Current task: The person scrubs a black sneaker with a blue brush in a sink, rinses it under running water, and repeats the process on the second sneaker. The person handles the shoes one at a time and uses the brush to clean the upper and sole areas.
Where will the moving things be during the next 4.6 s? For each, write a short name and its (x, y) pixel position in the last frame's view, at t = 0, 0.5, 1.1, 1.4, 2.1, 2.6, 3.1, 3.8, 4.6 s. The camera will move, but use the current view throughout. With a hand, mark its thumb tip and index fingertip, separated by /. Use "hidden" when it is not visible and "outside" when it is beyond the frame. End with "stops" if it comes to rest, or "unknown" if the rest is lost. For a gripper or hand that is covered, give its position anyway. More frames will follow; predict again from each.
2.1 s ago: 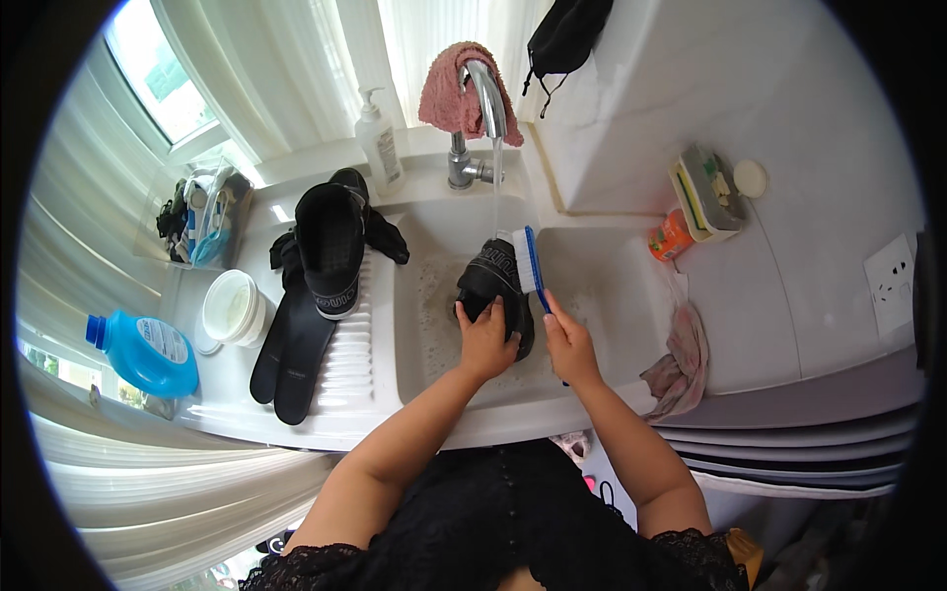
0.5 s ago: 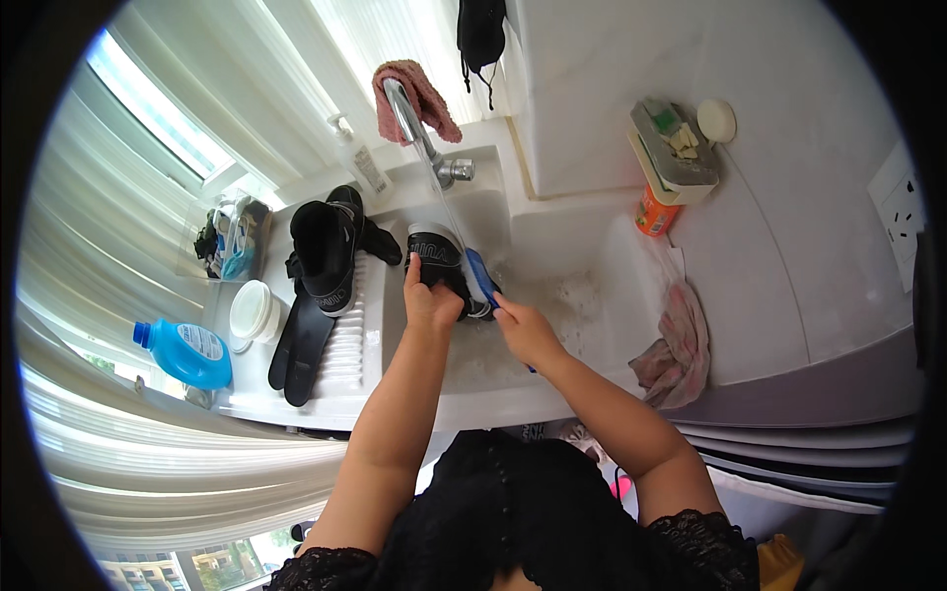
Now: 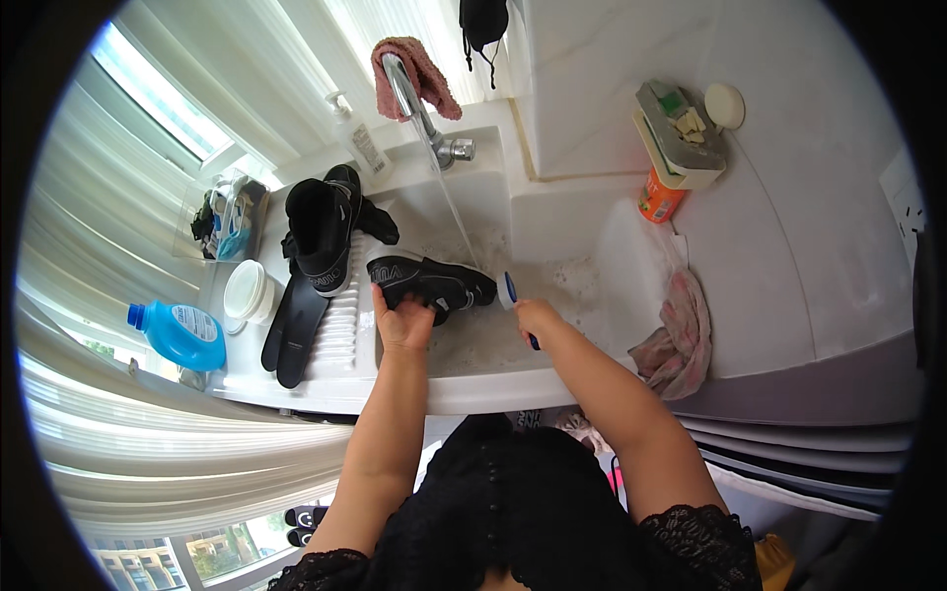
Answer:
black sneaker with white markings: (431, 282) (421, 281) (447, 249) (455, 236) (472, 238) (471, 245) (457, 287) stops
blue scrub brush: (511, 293) (482, 287) (481, 240) (501, 232) (462, 201) (483, 198) (494, 291) (476, 243) (455, 275)
left hand: (373, 283)/(401, 269) (364, 283)/(400, 265) (427, 229)/(446, 224) (434, 205)/(453, 205) (422, 191)/(484, 210) (464, 207)/(482, 220) (475, 302)/(476, 310) (475, 330)/(462, 335) (482, 337)/(465, 329)
right hand: (508, 305)/(507, 302) (495, 317)/(494, 309) (501, 288)/(501, 264) (520, 289)/(520, 259) (489, 249)/(487, 222) (510, 225)/(511, 206) (520, 310)/(517, 296) (497, 271)/(493, 258) (482, 299)/(477, 283)

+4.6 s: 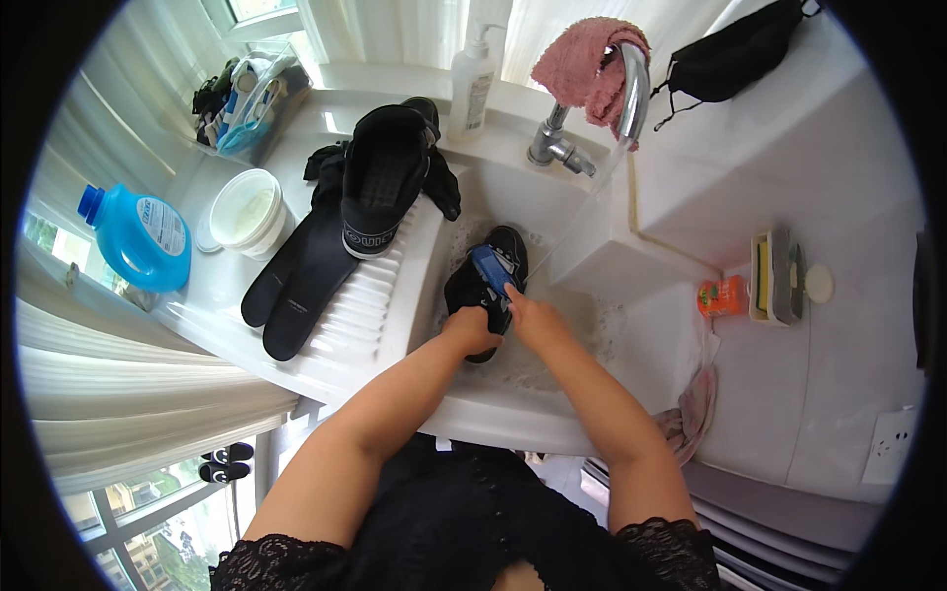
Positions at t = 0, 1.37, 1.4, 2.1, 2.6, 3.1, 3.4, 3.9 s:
black sneaker with white markings: (484, 290) (511, 288) stops
blue scrub brush: (494, 273) (527, 303) (531, 307) (530, 308) (552, 307) (552, 142) (520, 135) (571, 311)
left hand: (499, 347)/(479, 329) (516, 332)/(513, 325) (516, 334)/(511, 327) (513, 339)/(510, 330) (522, 322)/(514, 313) (520, 286)/(528, 299) (512, 280)/(520, 296) (519, 276)/(522, 293)
right hand: (516, 310)/(513, 290) (547, 333)/(540, 316) (550, 338)/(541, 321) (552, 331)/(543, 317) (584, 333)/(580, 311) (591, 182)/(596, 175) (560, 173)/(569, 166) (603, 346)/(604, 328)

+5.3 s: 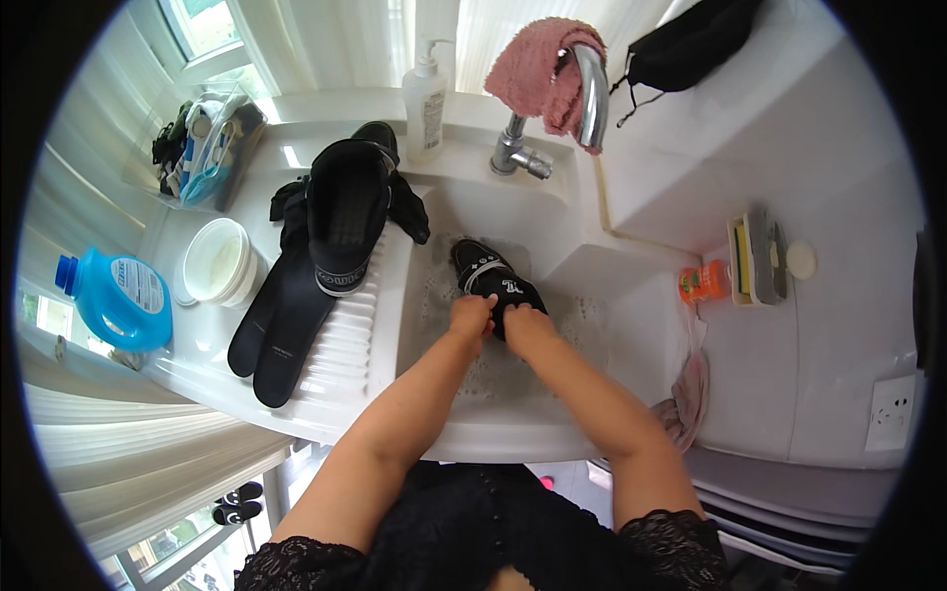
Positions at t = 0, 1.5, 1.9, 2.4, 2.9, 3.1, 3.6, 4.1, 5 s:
black sneaker with white markings: (496, 285) (488, 266) (504, 255) (560, 291) (614, 299) (619, 300) stops
black sneaker with white markings: (351, 208) (351, 208) (351, 208) (351, 208) (351, 208) (351, 208) (342, 197) (504, 300) (495, 300)
blue scrub brush: hidden (558, 278) (560, 274) (620, 307) (664, 341) (652, 327) (548, 248) (586, 154) (567, 166)
left hand: (494, 298)/(485, 299) (460, 244)/(489, 242) (473, 222)/(487, 227) (556, 273)/(551, 274) (625, 306)/(608, 295) (606, 309)/(580, 276) (355, 270)/(341, 243) (492, 380)/(483, 360) (499, 370)/(495, 353)
right hand: (516, 328)/(516, 320) (567, 327)/(571, 308) (560, 324)/(562, 309) (601, 357)/(617, 340) (630, 393)/(645, 380) (619, 385)/(635, 367) (550, 317)/(559, 294) (576, 203)/(585, 204) (548, 176)/(562, 172)

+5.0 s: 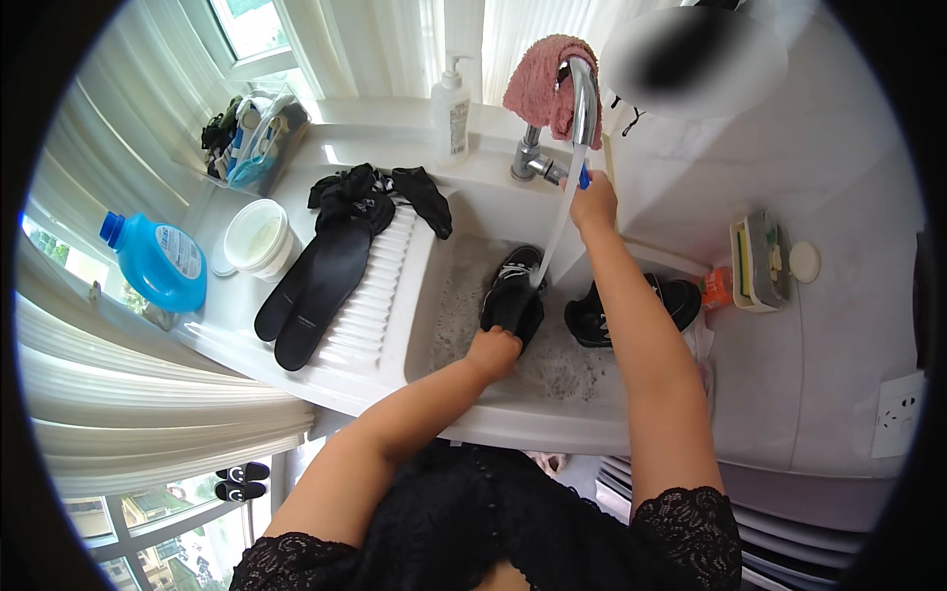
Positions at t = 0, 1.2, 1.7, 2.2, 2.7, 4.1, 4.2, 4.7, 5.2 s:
blue scrub brush: (584, 176) hidden hidden hidden (553, 333) (531, 317) (531, 327) (527, 326) (518, 316)
left hand: (511, 368)/(508, 351) (524, 365)/(523, 363) (525, 367)/(525, 364) (520, 365)/(524, 359) (534, 332)/(529, 328) (512, 303)/(534, 313) (507, 299)/(530, 307) stops
right hand: (565, 184)/(580, 181) (540, 329)/(542, 320) (534, 319)/(538, 312) (541, 335)/(541, 338) (574, 364)/(575, 346) (537, 333)/(543, 330) (540, 347)/(545, 343) (538, 353)/(540, 341) (531, 332)/(532, 322)

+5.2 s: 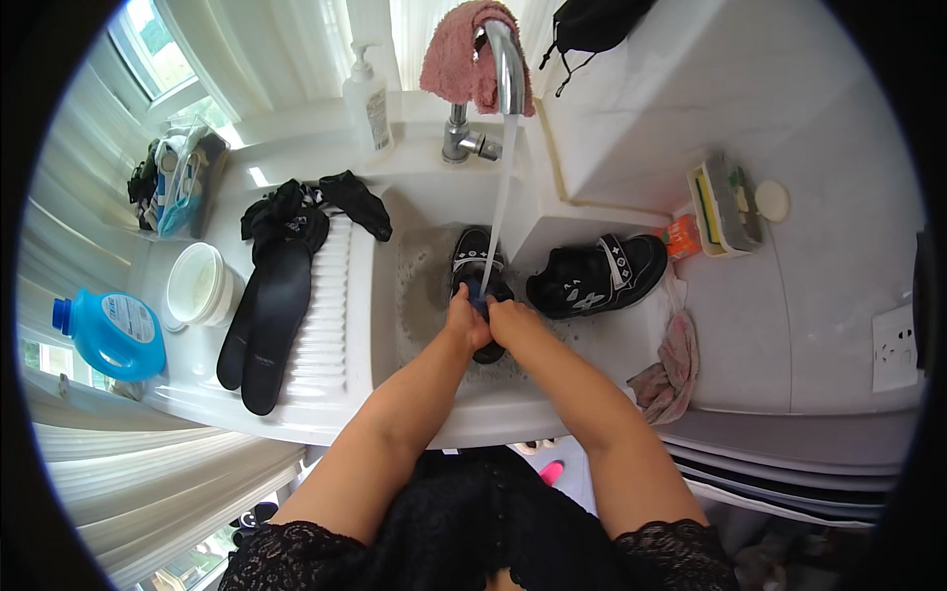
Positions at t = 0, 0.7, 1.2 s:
black sneaker with white markings: (479, 284) (474, 279) (453, 286)
blue scrub brush: (479, 301) (547, 297) (512, 283)
left hand: (460, 283)/(489, 285) (461, 281)/(467, 271) (438, 279)/(450, 283)
right hand: (496, 316)/(495, 305) (568, 350)/(571, 324) (532, 332)/(534, 306)

